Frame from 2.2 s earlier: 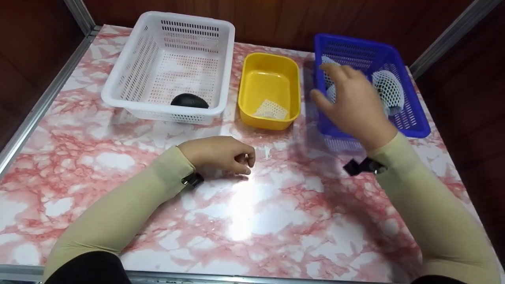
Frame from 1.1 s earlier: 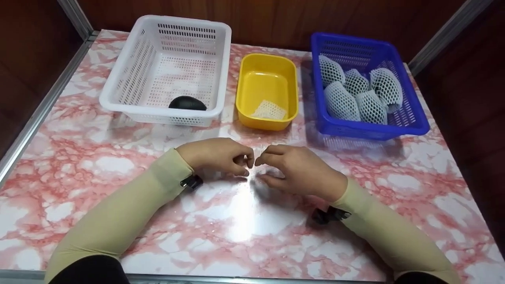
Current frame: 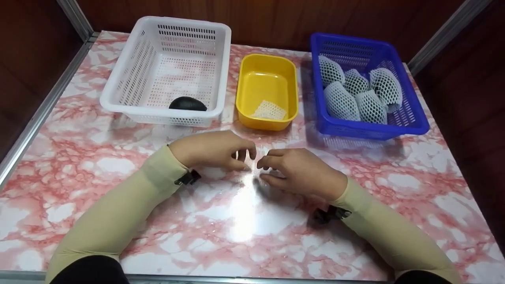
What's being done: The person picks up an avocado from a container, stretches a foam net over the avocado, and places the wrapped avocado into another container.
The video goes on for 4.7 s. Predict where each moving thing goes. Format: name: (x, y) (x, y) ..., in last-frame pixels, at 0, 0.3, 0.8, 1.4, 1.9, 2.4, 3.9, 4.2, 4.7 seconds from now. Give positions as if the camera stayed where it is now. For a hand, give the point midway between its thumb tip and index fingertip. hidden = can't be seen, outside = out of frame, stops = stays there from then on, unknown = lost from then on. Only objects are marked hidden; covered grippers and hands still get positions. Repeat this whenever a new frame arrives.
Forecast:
dark green avocado: (187, 105) (187, 105) (187, 105) (194, 104) (193, 104) (189, 96) (267, 146) (269, 161) (268, 172)
left hand: (254, 162) (242, 123) (206, 95) (202, 111) (200, 109) (198, 99) (276, 148) (278, 163) (273, 175)
right hand: (262, 171) (262, 171) (263, 174) (261, 178) (261, 178) (262, 178) (278, 172) (285, 168) (290, 167)

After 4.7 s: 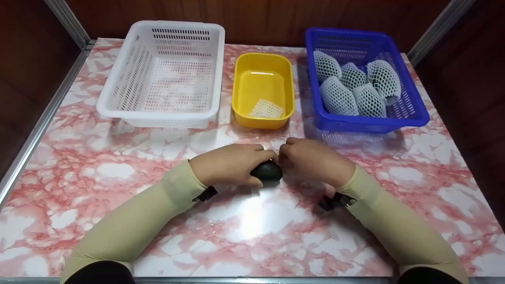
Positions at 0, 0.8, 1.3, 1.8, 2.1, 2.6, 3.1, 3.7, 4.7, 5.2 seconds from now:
left hand: (272, 174) (274, 172) (276, 169) (265, 156) (249, 152) (249, 152) (263, 133) (283, 96) (273, 114) (277, 95)
right hand: (289, 165) (290, 166) (290, 165) (290, 150) (275, 157) (267, 172) stops

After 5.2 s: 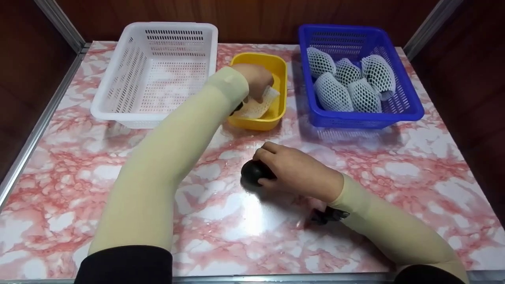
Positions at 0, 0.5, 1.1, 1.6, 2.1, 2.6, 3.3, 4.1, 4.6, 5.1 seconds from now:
white foam net sleeve: (259, 106) (256, 94) (255, 98) (241, 134) (230, 165) (231, 165) (225, 173) (224, 174) (221, 172) (224, 167)
left hand: (270, 94) (271, 79) (258, 83) (232, 127) (230, 168) (228, 167) (230, 162) (231, 164) (225, 163) (224, 163)

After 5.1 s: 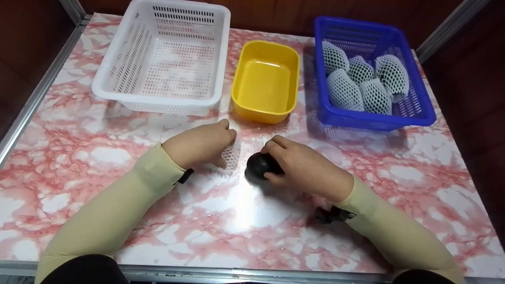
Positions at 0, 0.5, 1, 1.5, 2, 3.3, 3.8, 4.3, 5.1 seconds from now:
dark green avocado: (264, 165) (264, 166) (263, 165) (264, 173) (254, 148) (253, 145) (256, 146) (263, 130) (254, 153)
white foam net sleeve: (230, 158) (234, 161) (237, 160) (238, 160) (237, 161) (241, 146) (249, 146) (252, 132) (254, 152)
left hand: (229, 153) (238, 158) (239, 161) (243, 159) (242, 159) (258, 150) (268, 147) (258, 139) (265, 155)
right hand: (268, 163) (268, 163) (268, 164) (265, 169) (256, 148) (260, 141) (261, 144) (275, 128) (267, 151)

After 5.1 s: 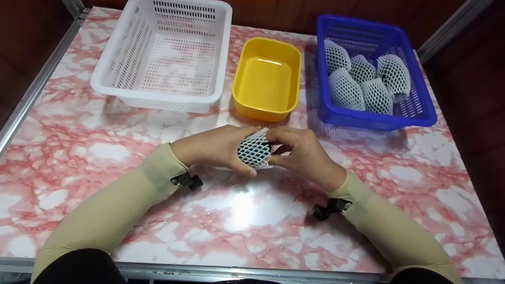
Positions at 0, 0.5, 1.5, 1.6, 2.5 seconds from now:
dark green avocado: (255, 151) (256, 150) (287, 121) (286, 121) (281, 136)
white foam net sleeve: (255, 150) (258, 148) (285, 116) (283, 115) (273, 136)
left hand: (266, 154) (270, 153) (251, 163) stops
right hand: (268, 149) (269, 143) (288, 111) (294, 104) (281, 137)

